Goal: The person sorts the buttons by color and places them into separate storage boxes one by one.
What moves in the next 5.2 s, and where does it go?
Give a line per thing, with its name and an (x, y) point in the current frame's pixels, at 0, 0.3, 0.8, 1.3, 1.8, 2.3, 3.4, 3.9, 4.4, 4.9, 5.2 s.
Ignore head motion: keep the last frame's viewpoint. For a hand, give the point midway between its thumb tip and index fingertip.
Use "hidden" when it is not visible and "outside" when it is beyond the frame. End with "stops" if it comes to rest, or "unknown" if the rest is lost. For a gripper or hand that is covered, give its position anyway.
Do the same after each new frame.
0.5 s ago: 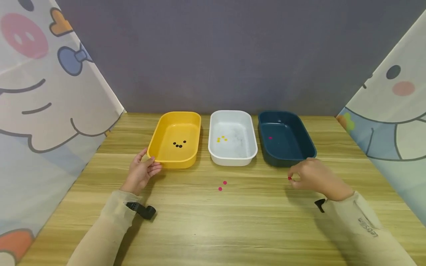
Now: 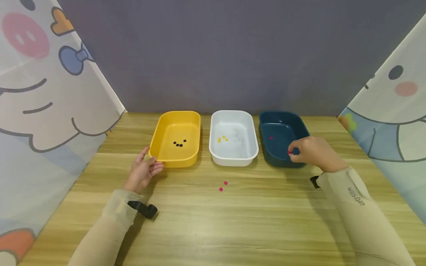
small pink button: (290, 153) (287, 138) (279, 125) (279, 123) (277, 133) (275, 139) stops
right hand: (294, 156) (291, 140) (284, 126) (284, 124) (281, 134) (279, 135) (235, 153) (228, 175) (226, 190) (222, 193) (223, 193)

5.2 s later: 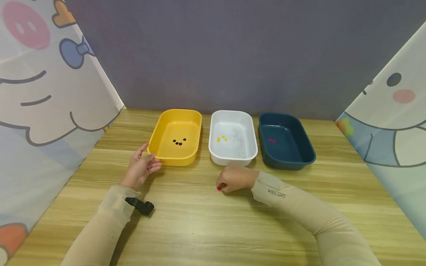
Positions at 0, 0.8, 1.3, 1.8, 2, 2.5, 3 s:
small pink button: (219, 188) (220, 190) (221, 188) (230, 183) (242, 183) (278, 183) (294, 180)
right hand: (222, 193) (224, 194) (225, 191) (236, 188) (247, 189) (282, 189) (299, 186)

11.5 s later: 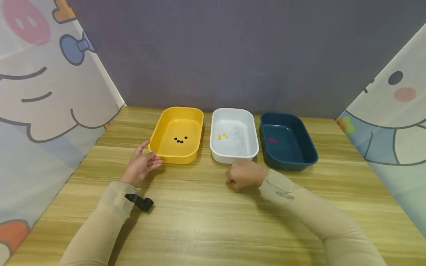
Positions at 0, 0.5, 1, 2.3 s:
small pink button: (232, 182) (259, 176) (284, 169) (287, 123)
right hand: (237, 185) (265, 179) (287, 172) (292, 128)

